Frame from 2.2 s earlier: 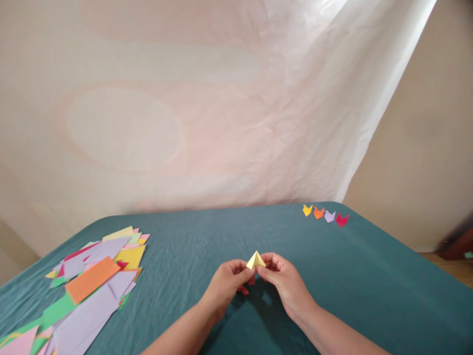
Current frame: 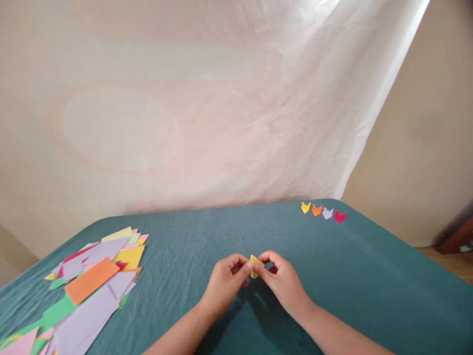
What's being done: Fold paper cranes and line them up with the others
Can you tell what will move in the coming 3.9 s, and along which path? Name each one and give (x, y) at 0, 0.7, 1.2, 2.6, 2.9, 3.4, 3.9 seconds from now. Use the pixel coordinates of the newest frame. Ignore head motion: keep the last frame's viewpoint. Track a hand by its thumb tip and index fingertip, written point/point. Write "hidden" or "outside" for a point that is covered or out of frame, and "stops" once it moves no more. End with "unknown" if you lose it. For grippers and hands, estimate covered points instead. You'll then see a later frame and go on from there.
left hand: (254, 264)/(255, 272) (253, 274)/(255, 261) (246, 265)/(245, 254) (239, 265)/(247, 262) (243, 266)/(244, 268) (239, 260)/(241, 262) (241, 262)/(240, 265)
right hand: (256, 263)/(258, 268) (254, 265)/(254, 273) (259, 259)/(252, 261) (262, 262)/(258, 248) (260, 268)/(253, 264) (262, 263)/(259, 261) (259, 264)/(258, 265)

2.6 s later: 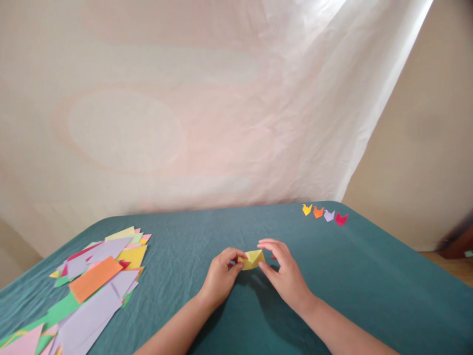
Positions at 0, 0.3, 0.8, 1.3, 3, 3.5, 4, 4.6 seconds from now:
pale yellow origami paper: (253, 259) (250, 267) (251, 266) (251, 269) (252, 269) (252, 270) (254, 272) (249, 272)
right hand: (264, 262)/(259, 249) (261, 269)/(254, 265) (263, 263)/(260, 262) (260, 264)/(259, 265) (264, 260)/(260, 259) (265, 263)/(262, 266) (263, 262)/(260, 263) (258, 270)/(255, 264)

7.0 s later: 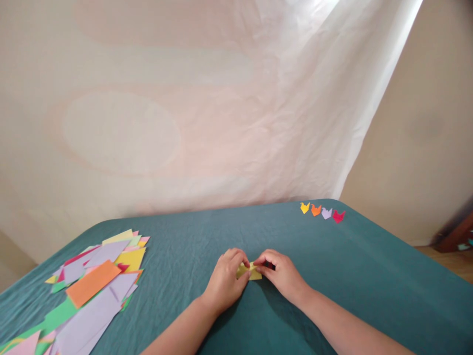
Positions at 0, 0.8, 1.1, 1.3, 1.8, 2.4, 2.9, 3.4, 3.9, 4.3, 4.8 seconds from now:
left hand: (248, 272)/(251, 269) (251, 272)/(254, 269) (250, 273)/(254, 268) (250, 273)/(254, 270) (248, 274)/(252, 267) (244, 273)/(247, 267) (242, 273)/(246, 269) (243, 273)/(246, 269) (247, 265)/(248, 256) (247, 260)/(249, 256) (247, 258)/(247, 251)
right hand: (257, 267)/(256, 268) (258, 268)/(255, 267) (258, 267)/(255, 267) (257, 267)/(255, 268) (260, 266)/(258, 269) (258, 268)/(256, 272) (254, 270)/(253, 274) (252, 273)/(249, 277) stops

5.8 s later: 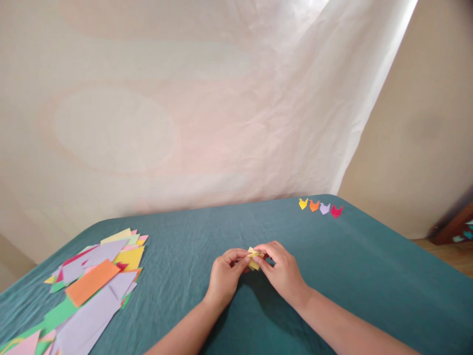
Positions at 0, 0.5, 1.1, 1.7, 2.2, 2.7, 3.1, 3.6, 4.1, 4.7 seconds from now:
left hand: (250, 257)/(254, 257) (248, 256)/(250, 256) (247, 258)/(250, 261) (247, 260)/(251, 263) (247, 262)/(251, 266) (243, 260)/(245, 264) (241, 260)/(242, 264) (245, 261)/(248, 263) (240, 254)/(241, 259) (243, 254)/(242, 255)
right hand: (258, 257)/(255, 252) (257, 257)/(256, 257) (257, 259)/(255, 257) (257, 261)/(257, 261) (255, 261)/(254, 264) (257, 261)/(256, 263) (257, 259)/(255, 260) (258, 260)/(259, 264) (260, 258)/(254, 259) (258, 259)/(253, 255)

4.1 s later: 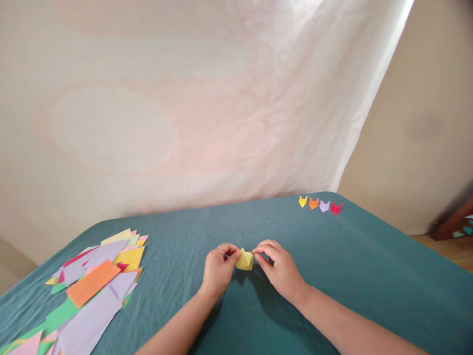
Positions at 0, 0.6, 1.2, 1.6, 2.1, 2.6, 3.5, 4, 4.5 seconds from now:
pale yellow origami paper: (245, 260) (248, 259) (254, 264) (249, 259) (251, 263) (251, 263) (255, 263) (255, 267) (255, 270)
left hand: (239, 252)/(241, 257) (242, 252)/(241, 253) (248, 266)/(251, 262) (242, 256)/(240, 258) (244, 256)/(248, 255) (248, 263)/(247, 254) (249, 264)/(249, 255) stops

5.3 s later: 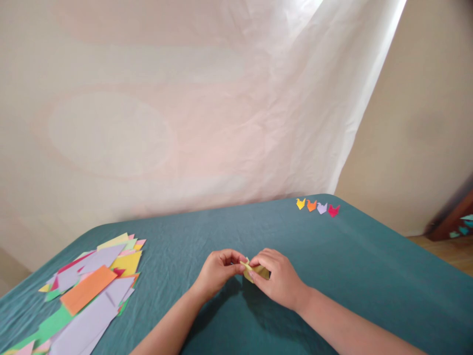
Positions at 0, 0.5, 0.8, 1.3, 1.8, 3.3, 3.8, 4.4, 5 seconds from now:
pale yellow origami paper: (253, 273) (252, 276) (251, 273) (252, 273) (252, 273) (250, 271) (248, 271) (251, 260) (252, 269)
left hand: (247, 268)/(247, 265) (243, 269)/(245, 267) (242, 267)/(245, 267) (243, 275)/(246, 268) (241, 274)/(245, 269) (241, 271)/(244, 270) (241, 271)/(245, 272) (243, 260)/(244, 254) (252, 263)/(257, 259)
right hand: (251, 272)/(250, 272) (252, 272)/(249, 272) (254, 272)/(251, 268) (255, 275)/(251, 267) (255, 275)/(251, 270) (251, 277)/(250, 274) (250, 274)/(248, 278) (256, 261)/(255, 264) (256, 262)/(254, 264)

